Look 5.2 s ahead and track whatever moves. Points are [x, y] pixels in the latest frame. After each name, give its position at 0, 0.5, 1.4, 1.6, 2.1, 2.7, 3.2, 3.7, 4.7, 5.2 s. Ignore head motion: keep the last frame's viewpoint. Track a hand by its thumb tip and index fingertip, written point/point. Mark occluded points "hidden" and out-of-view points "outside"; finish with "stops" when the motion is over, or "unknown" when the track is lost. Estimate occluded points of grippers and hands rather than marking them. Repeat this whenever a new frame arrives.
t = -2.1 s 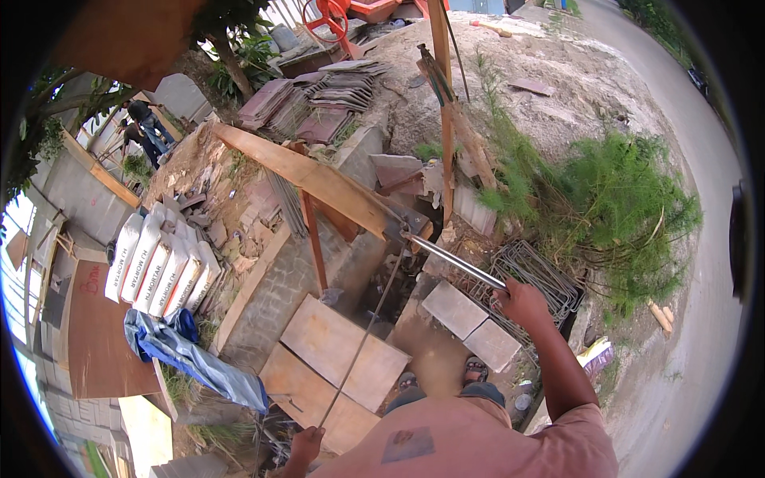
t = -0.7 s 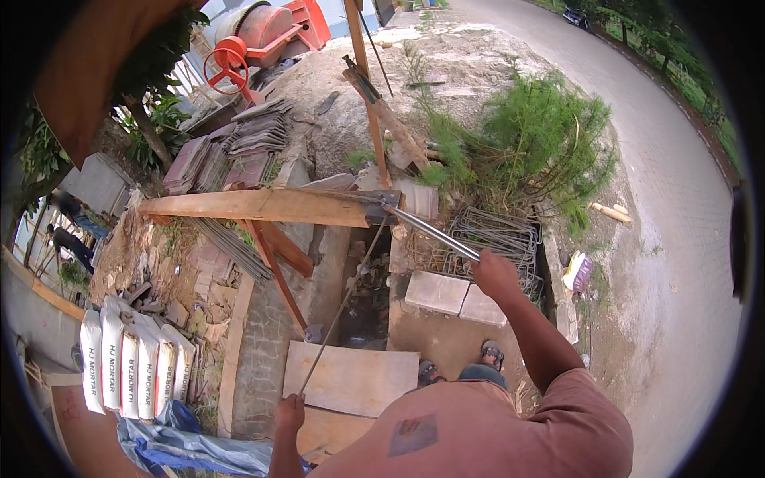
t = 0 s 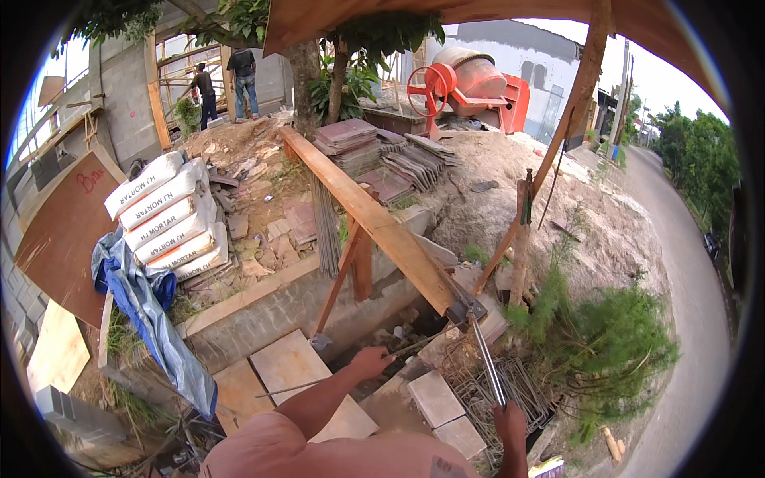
steel rebar bending lever: [488, 362] [542, 306] [518, 291] [528, 287] [550, 275] [515, 333] [504, 327] [504, 328] [505, 333] [511, 331]
thin steel rebar rod: [412, 347] [394, 239] [405, 260] [420, 264] [441, 269] [437, 303] stops
left hand: [394, 358]/[386, 358] [345, 354]/[339, 366] [344, 349]/[341, 362] [365, 351]/[363, 365] [395, 356]/[394, 367] [365, 335]/[352, 343] [360, 317]/[346, 324] stops
right hand: [496, 405]/[506, 411] [537, 373]/[543, 375] [527, 345]/[533, 344] [539, 338]/[545, 333] [554, 324]/[561, 322] [513, 378]/[521, 382] [500, 375]/[508, 380] [500, 374]/[508, 379] [500, 378]/[508, 384] [515, 379]/[526, 383]

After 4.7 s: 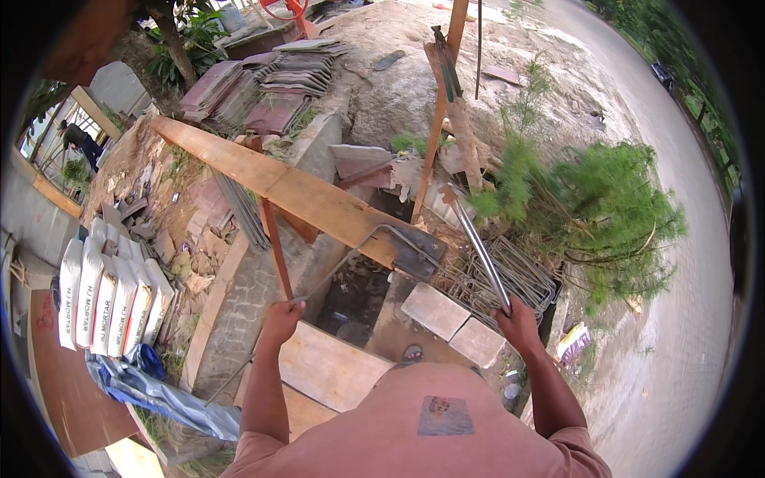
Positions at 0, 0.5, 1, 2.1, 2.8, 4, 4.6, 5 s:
steel rebar bending lever: [480, 250] [487, 246] [500, 263] [485, 231] [476, 219] [471, 294] [468, 307] [458, 317]
thin steel rebar rod: [381, 226] [379, 226] [382, 227] [371, 234] [369, 223] [378, 210] [379, 218] [380, 205]
left hand: [304, 303]/[295, 315] [300, 303]/[295, 313] [302, 302]/[294, 314] [296, 308]/[290, 321] [527, 373]/[522, 359] [340, 364]/[334, 363] [334, 377]/[333, 377] [305, 344]/[303, 341]
right hand: [493, 311]/[505, 312] [512, 308]/[526, 308] [554, 274]/[555, 268] [522, 208]/[521, 203] [514, 204]/[516, 201] [506, 330]/[516, 327] [503, 352]/[515, 353] [476, 368]/[486, 376]

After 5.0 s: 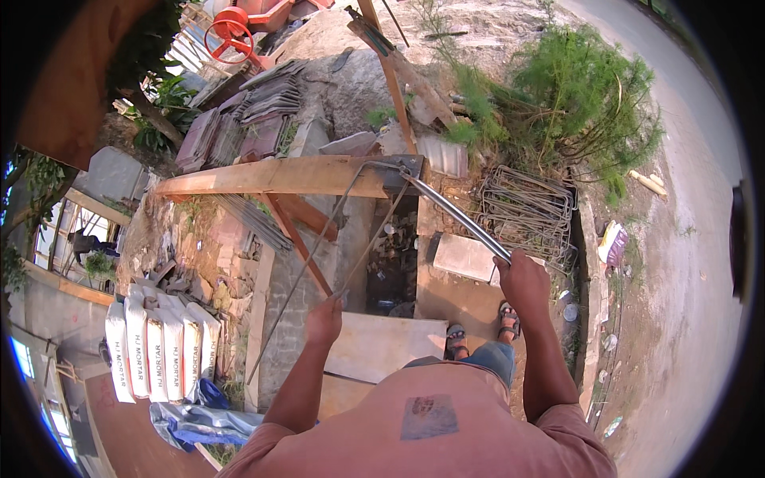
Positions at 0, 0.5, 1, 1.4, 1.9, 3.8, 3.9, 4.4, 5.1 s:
steel rebar bending lever: [460, 216] [479, 213] [500, 198] [447, 189] [519, 178] [426, 68] [439, 78] [503, 114] [490, 141]
thin steel rebar rod: [367, 163] [378, 164] [395, 141] outside outside [262, 106] [277, 119] [253, 109] [243, 51]
left hand: [337, 302]/[335, 302] [333, 292]/[330, 292] [331, 295]/[334, 306] [325, 217]/[339, 221] [211, 85]/[186, 75] [182, 104]/[182, 128] [205, 122]/[203, 145] [220, 159]/[243, 148] [338, 185]/[363, 193]
right hand: [499, 260]/[514, 268] [522, 260]/[539, 264] [525, 253]/[537, 260] [434, 260]/[431, 259] [484, 244]/[488, 256] [458, 120]/[462, 118] [476, 137]/[480, 135] [508, 181]/[514, 184] [470, 200]/[474, 205]

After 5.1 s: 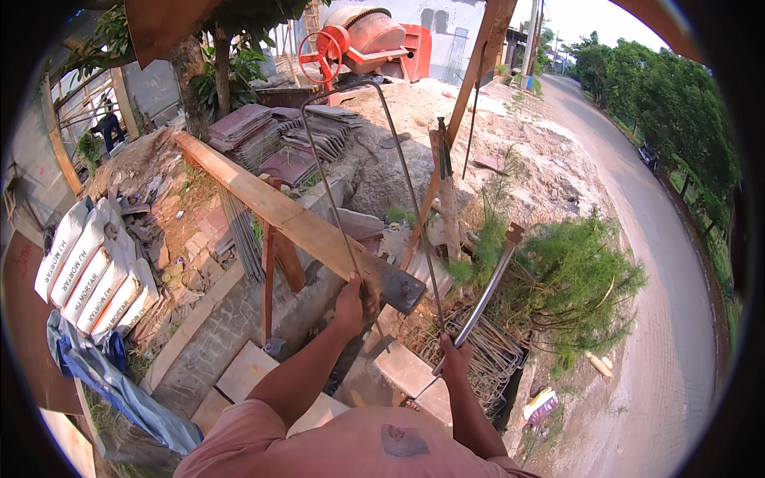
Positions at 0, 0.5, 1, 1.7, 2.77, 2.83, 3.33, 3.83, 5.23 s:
steel rebar bending lever: [485, 298] [489, 305] [497, 291] [463, 302] [445, 286] [448, 289] [488, 323] [484, 306] [470, 302]
thin steel rebar rod: [341, 91] [323, 106] [323, 213] [307, 229] [334, 246] [340, 250] [342, 253] [345, 255] hidden
left hand: [351, 272]/[367, 290] [346, 282]/[369, 299] [353, 290]/[364, 297] [333, 302]/[344, 308] [318, 228]/[302, 217] [317, 230]/[301, 218] unknown
right hand: [445, 336]/[445, 341] [449, 342]/[451, 348] [471, 346]/[473, 349] [456, 339]/[458, 343] [443, 324]/[447, 327] [445, 327]/[450, 330] [515, 325]/[525, 324] [507, 287]/[511, 282] [509, 273]/[505, 270]

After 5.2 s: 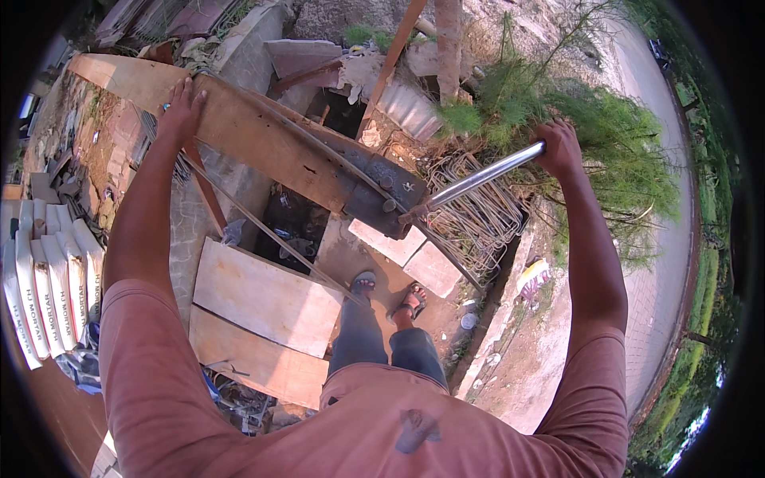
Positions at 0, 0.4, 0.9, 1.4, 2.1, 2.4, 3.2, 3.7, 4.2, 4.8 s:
steel rebar bending lever: [480, 177] [475, 275] [475, 250] [466, 256] [439, 291] [475, 271] [480, 245] [477, 266] [372, 211] [522, 153]
thin steel rebar rod: hidden [295, 110] [296, 110] [297, 111] [291, 116] [291, 116] [293, 116] [294, 116] [280, 107] [268, 115]
right hand: [542, 146]/[537, 140] [523, 326]/[526, 329] [530, 292]/[535, 301] [516, 314]/[519, 312] [465, 362]/[473, 369] [527, 316]/[531, 323] [536, 282]/[539, 284] [465, 310]/[469, 318] [371, 300]/[375, 295] [429, 271]/[426, 271]

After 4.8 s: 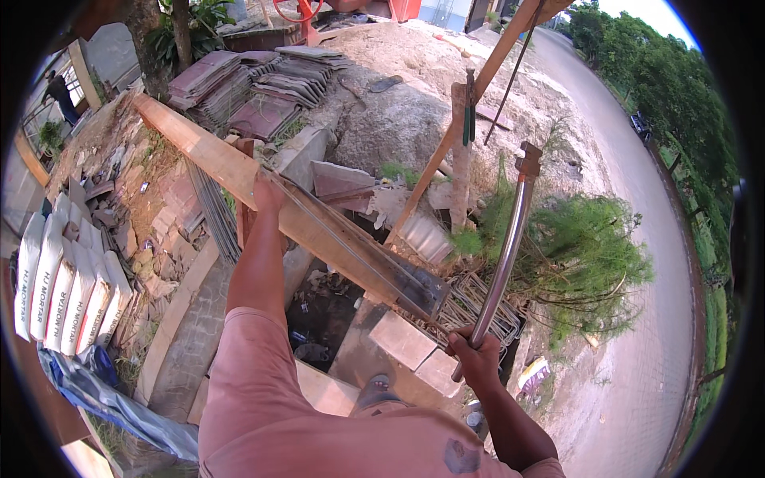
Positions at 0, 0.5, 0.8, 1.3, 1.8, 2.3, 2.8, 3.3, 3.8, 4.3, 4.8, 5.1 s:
steel rebar bending lever: [504, 261] [541, 238] [480, 273] [476, 279] [486, 281] [506, 309] [492, 281] [490, 281] [489, 283] [484, 288] [480, 336] [463, 351]
thin steel rebar rod: [329, 229] [379, 214] [353, 249] [354, 245] [353, 247] hidden hidden hidden hidden [350, 249] [356, 235] [359, 226]
left hand: [274, 173]/[264, 171] [266, 153]/[260, 157] [261, 196]/[252, 199] [281, 204]/[275, 199] [290, 207]/[267, 192] unknown
right hand: [452, 336]/[449, 339] [483, 296]/[481, 299] [452, 316]/[453, 320] [452, 322]/[457, 330] [468, 336]/[475, 342] [521, 302]/[529, 302] [505, 262]/[509, 258] [503, 264]/[505, 260] [519, 254]/[516, 250] [528, 253]/[529, 249] [529, 367]/[533, 368] [493, 407]/[496, 408]

